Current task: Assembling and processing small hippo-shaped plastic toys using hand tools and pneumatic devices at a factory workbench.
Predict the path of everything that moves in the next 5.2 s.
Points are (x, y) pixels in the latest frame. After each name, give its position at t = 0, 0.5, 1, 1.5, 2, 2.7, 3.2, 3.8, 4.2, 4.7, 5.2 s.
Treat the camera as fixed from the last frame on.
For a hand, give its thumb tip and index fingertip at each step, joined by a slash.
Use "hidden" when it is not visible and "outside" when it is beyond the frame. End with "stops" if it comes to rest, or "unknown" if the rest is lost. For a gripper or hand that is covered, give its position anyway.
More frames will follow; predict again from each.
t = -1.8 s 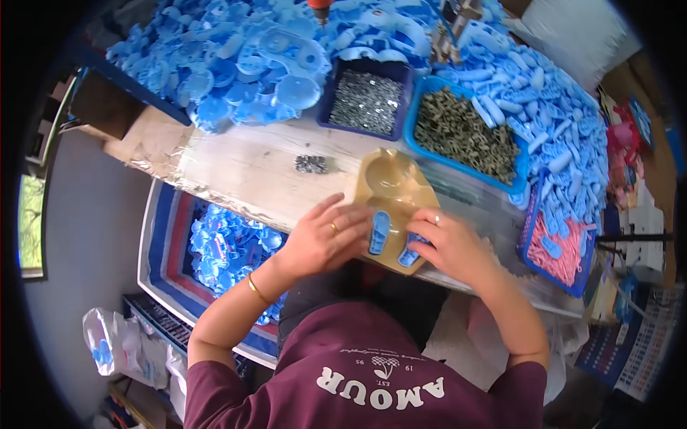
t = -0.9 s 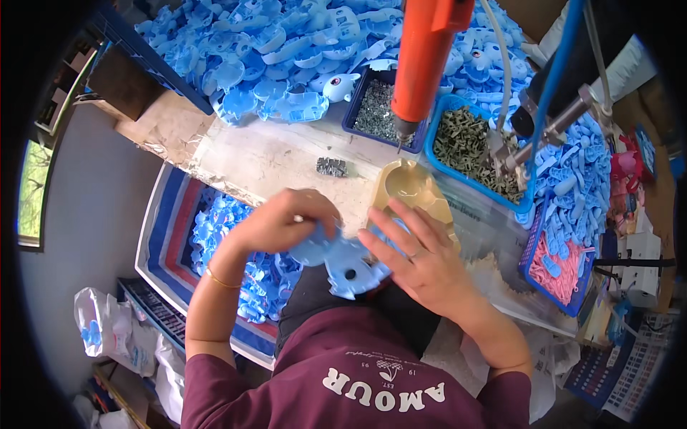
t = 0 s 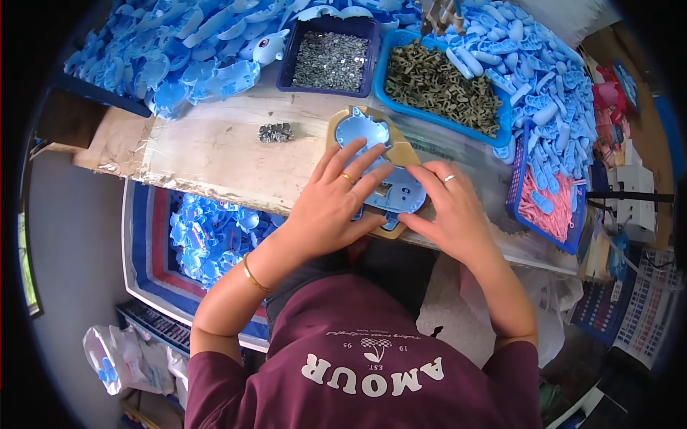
small olive plastic clip: hidden hidden hidden hidden (443, 148) (400, 190) (388, 181) (390, 193) (384, 199) hidden hidden
pink plastic lever with ring: hidden hidden hidden hidden hidden hidden hidden (407, 196) (395, 205) (363, 179) (360, 178)
left hand: (379, 218)/(391, 168) (381, 220)/(396, 168) (382, 219)/(394, 169) (382, 219)/(391, 170) (410, 192)/(415, 159) (393, 175)/(398, 178) (378, 162)/(385, 168) (385, 184)/(383, 193) (385, 185)/(382, 192) (324, 157)/(329, 147) (349, 188)/(352, 173)
right hand: (405, 216)/(410, 170) (402, 214)/(408, 171) (404, 212)/(410, 171) (393, 90)/(399, 82) (446, 132)/(443, 134) (564, 197)/(566, 190) (575, 189)/(576, 189) (419, 205)/(420, 199) (403, 215)/(402, 204) (368, 185)/(373, 180) (369, 182)/(371, 176)

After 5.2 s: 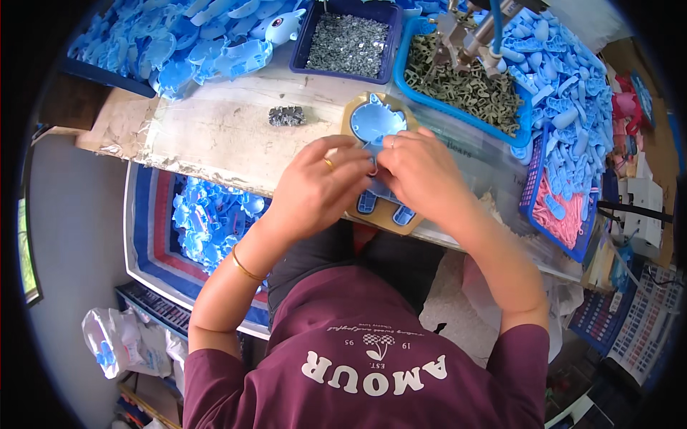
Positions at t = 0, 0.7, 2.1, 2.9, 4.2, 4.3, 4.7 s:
pink plastic lever with ring: (375, 169) (395, 174) (410, 181) stops
orange electric screwdriver: outside outside outside (478, 41) (504, 104) (501, 106) (488, 27)
right hand: (382, 173)/(384, 167) (411, 187)/(417, 186) outside (425, 94)/(401, 35) (431, 134)/(438, 116) (433, 134)/(441, 116) (487, 68)/(466, 33)

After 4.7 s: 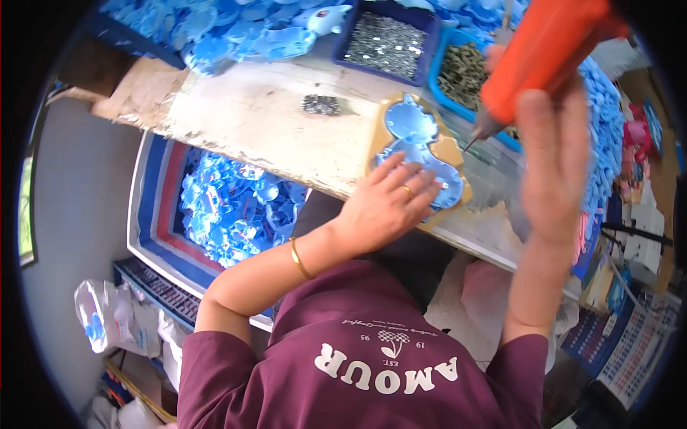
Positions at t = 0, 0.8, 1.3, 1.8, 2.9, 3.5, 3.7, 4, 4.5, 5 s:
orange electric screwdriver: (539, 54) (452, 16) (392, 4) stops
black and steel pneumatic screwdriver with blue hose: hidden (532, 76) (534, 85) (517, 85) (531, 17) stops
small blue plastic toy leg: hidden hidden hidden hidden (588, 123) (459, 186) (453, 189) (437, 203) (431, 212) (431, 212)
small blue plastic toy leg: hidden hidden hidden hidden hidden hidden hidden (575, 88) (405, 185) (398, 183)
left hand: (423, 210)/(434, 185) (406, 208)/(423, 182) (405, 214)/(426, 184) (401, 211)/(426, 179) (378, 209)/(397, 179) (448, 202)/(473, 168) (431, 209)/(461, 187) (410, 232)/(435, 211) (400, 239)/(420, 226) (306, 14)/(300, 2)

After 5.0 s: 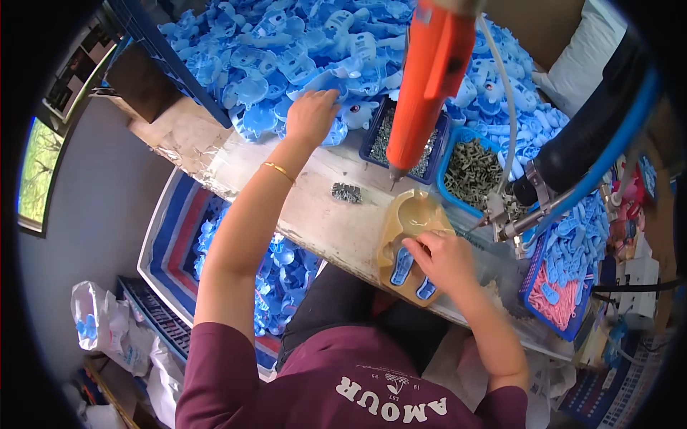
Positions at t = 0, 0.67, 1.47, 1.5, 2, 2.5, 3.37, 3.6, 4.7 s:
blue hippo body shell: (322, 91) (337, 169) (421, 245) (421, 246) (421, 245) (418, 246) (417, 243) stops
small olive plastic clip: hidden hidden hidden hidden hidden hidden (503, 181) (464, 220) (441, 264)
left hand: (339, 104)/(334, 91) (285, 163)/(298, 166) (414, 285)/(433, 241) (417, 285)/(436, 242) (419, 286)/(441, 248) (417, 286)/(438, 249) (422, 284)/(438, 248) (445, 258)/(454, 220) (440, 249)/(441, 252)
right hand: (407, 244)/(421, 250) (421, 223)/(432, 202) (439, 287)/(453, 253) (438, 288)/(453, 253) (435, 288)/(449, 255) (454, 260)/(463, 240) (503, 179)/(498, 180) (470, 220)/(467, 217) (522, 286)/(521, 281)

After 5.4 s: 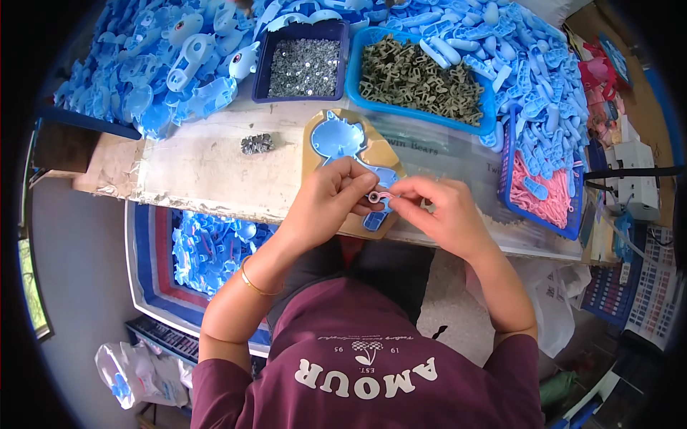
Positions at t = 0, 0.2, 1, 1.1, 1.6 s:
pink plastic lever with ring: (382, 196) (375, 195) (357, 185) (355, 184) (361, 182)
left hand: (369, 174)/(372, 182) (363, 177)/(365, 185) (335, 203)/(338, 185) (336, 209)/(343, 188) (336, 210)/(343, 186)
right hand: (396, 201)/(395, 193) (379, 202)/(378, 188) (355, 189)/(358, 183) (363, 191)/(366, 186) (381, 189)/(386, 186)

